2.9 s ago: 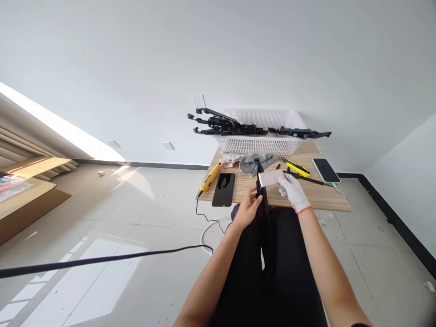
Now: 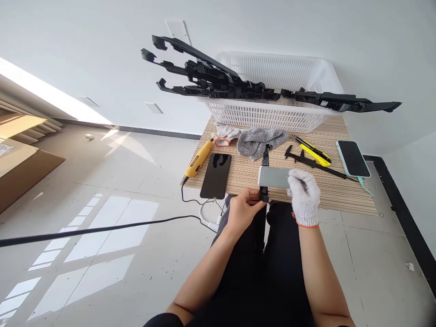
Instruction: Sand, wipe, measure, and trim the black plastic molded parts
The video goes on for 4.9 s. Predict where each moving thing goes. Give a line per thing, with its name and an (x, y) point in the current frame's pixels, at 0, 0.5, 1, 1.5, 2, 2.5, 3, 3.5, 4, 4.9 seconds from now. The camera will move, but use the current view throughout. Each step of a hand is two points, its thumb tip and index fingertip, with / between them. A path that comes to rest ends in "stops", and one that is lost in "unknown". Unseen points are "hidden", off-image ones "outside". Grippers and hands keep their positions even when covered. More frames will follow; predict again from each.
gray and white sanding block: (276, 178) (274, 176) (266, 178) (266, 178) (278, 172) (291, 167) (290, 161) (273, 173) (301, 157) (293, 160)
left hand: (267, 200)/(262, 196) (267, 200)/(261, 195) (261, 193)/(259, 187) (255, 189)/(257, 182) (256, 191)/(254, 185) (263, 193)/(261, 186) (263, 194)/(260, 187) (264, 196)/(261, 203) stops
right hand: (287, 177)/(287, 174) (287, 177)/(287, 173) (281, 177)/(282, 173) (279, 178)/(280, 173) (275, 187)/(287, 169) (304, 167)/(300, 179) (306, 158)/(299, 167) (293, 162)/(289, 169) (313, 159)/(304, 164) (305, 161)/(302, 176)

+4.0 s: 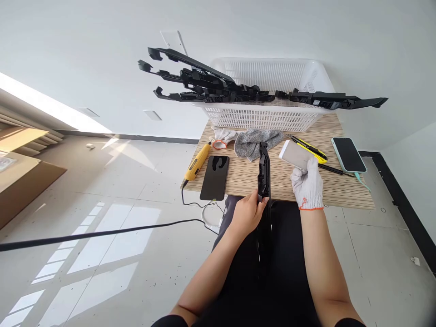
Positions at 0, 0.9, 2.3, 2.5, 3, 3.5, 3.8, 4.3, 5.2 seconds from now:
gray and white sanding block: (297, 155) (289, 158) (290, 158) (277, 166) (293, 160) (271, 170) (282, 165) (276, 176) (291, 156)
left hand: (265, 196)/(262, 201) (263, 198)/(260, 202) (265, 198)/(260, 205) (264, 198)/(260, 206) (263, 197)/(259, 206) (257, 194)/(253, 206) (257, 193)/(253, 206) (262, 196)/(260, 207) (264, 196)/(259, 206)
right hand: (308, 156)/(301, 162) (300, 159)/(299, 173) (296, 164)/(303, 159) (286, 165)/(291, 159) (304, 163)/(297, 163) (282, 167)/(280, 173) (288, 165)/(285, 171) (288, 166)/(287, 171) (299, 167)/(298, 158)

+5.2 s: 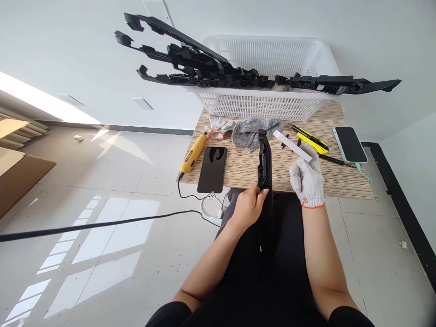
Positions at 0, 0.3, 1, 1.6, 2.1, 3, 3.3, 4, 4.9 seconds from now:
long black plastic molded part: (267, 196) (268, 198) (266, 196) (266, 196) (260, 190) (261, 191) (262, 191) (263, 193) (263, 196)
gray and white sanding block: (292, 146) (298, 157) (287, 153) (293, 156) (286, 160) (292, 154) (279, 158) (274, 164) (294, 138)
left hand: (263, 188)/(259, 197) (266, 189)/(261, 197) (268, 190)/(261, 199) (267, 190)/(265, 182) (255, 184)/(256, 177) (257, 184)/(257, 180) (258, 184)/(258, 180) stops
right hand: (301, 158)/(300, 148) (309, 155)/(305, 159) (291, 155)/(297, 146) (297, 155)/(301, 145) (291, 160)/(294, 148) (290, 162)/(292, 152) (283, 174)/(290, 161) (285, 160)/(279, 155) (284, 162)/(295, 143)

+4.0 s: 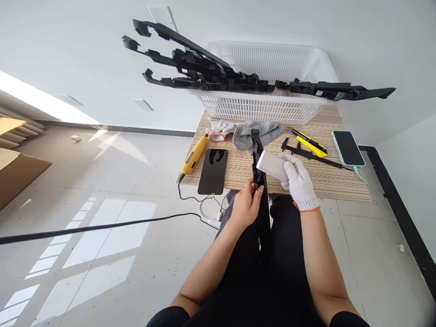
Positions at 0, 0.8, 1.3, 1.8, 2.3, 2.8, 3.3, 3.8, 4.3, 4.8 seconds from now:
long black plastic molded part: (263, 195) (263, 198) (254, 173) (272, 161) (270, 160) (257, 166) (276, 165) (259, 163) (264, 139) (265, 131)
gray and white sanding block: (274, 166) (293, 142) (297, 152) (297, 152) (297, 152) (297, 152) (297, 152) (297, 152) (287, 144) (285, 151)
black smartphone: (213, 171) (213, 171) (213, 171) (213, 171) (213, 171) (214, 159) stops
left hand: (260, 187)/(259, 183) (261, 187)/(260, 182) (248, 174)/(249, 170) (215, 202)/(194, 177) (214, 188)/(195, 170) (217, 181)/(205, 172) (274, 206)/(282, 196) (256, 182)/(266, 181) (271, 159)/(271, 163) (264, 160)/(274, 164)
right hand: (285, 163)/(279, 157) (284, 165)/(295, 146) (257, 218)/(259, 200) (260, 212)/(262, 206) (260, 213)/(262, 210) (250, 215)/(251, 211) (259, 205)/(258, 196) (266, 197)/(261, 194) (280, 146)/(283, 137) (282, 151)/(279, 140)

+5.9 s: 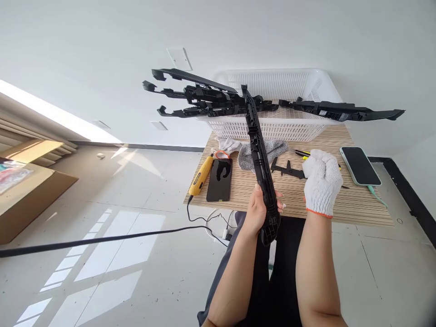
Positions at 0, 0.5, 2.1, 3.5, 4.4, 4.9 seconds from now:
long black plastic molded part: (261, 163) (265, 158) (264, 151) hidden (264, 150) (260, 149)
gray and white sanding block: hidden (290, 187) (280, 174) (304, 175) (286, 162) (289, 165)

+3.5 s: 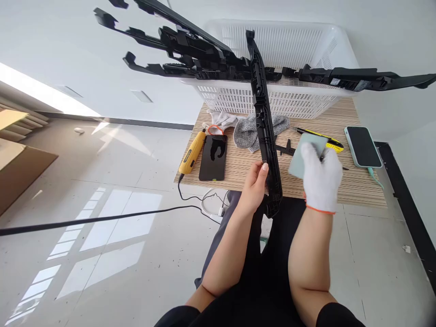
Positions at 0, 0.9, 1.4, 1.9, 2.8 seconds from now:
long black plastic molded part: hidden (264, 125) (260, 123) (273, 122) (276, 131)
gray and white sanding block: (307, 155) (287, 142) (291, 143) stops
right hand: (296, 149)/(296, 156) (273, 163)/(273, 149) (264, 161)/(267, 145) unknown

